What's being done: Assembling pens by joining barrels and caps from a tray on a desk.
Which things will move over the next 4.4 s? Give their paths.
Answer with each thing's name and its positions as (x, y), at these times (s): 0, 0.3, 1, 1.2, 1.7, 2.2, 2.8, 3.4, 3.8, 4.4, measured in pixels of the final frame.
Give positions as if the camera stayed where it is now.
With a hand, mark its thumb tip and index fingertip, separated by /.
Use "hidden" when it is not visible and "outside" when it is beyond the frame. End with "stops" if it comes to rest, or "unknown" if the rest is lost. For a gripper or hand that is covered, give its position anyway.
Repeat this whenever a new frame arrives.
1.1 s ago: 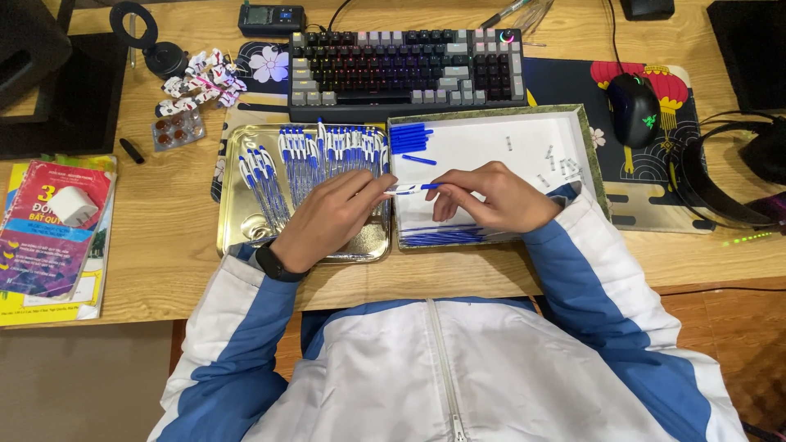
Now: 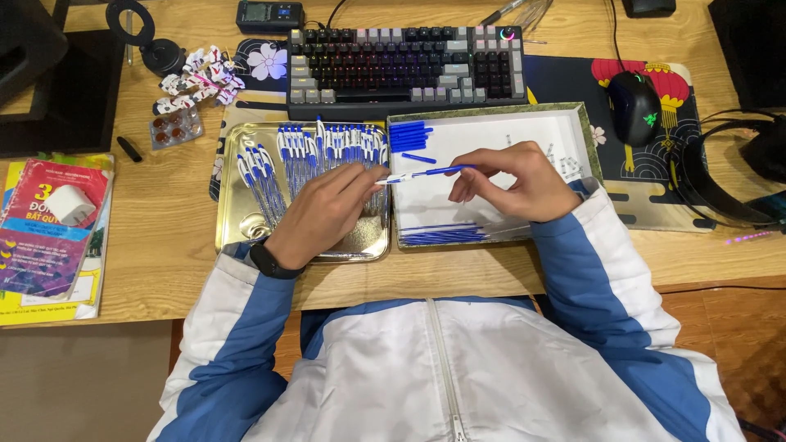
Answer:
blue and white pen: (405, 178) (406, 179) (405, 186) (405, 191) (407, 202) (410, 207) (408, 203) (383, 167) hidden hidden
left hand: (376, 187)/(391, 172) (378, 188)/(391, 174) (382, 194)/(397, 178) (383, 199)/(398, 183) (389, 209)/(405, 189) (393, 211)/(410, 191) (392, 210)/(407, 189) (371, 185)/(387, 162) (322, 169)/(318, 127) (338, 171)/(324, 151)
right hand: (465, 172)/(443, 169) (460, 176)/(443, 180) (448, 183)/(435, 202) (443, 189)/(434, 213) (427, 206)/(423, 224) (437, 213)/(403, 204) (429, 209)/(405, 198) (434, 186)/(415, 171) (434, 184)/(423, 178) (450, 213)/(447, 204)

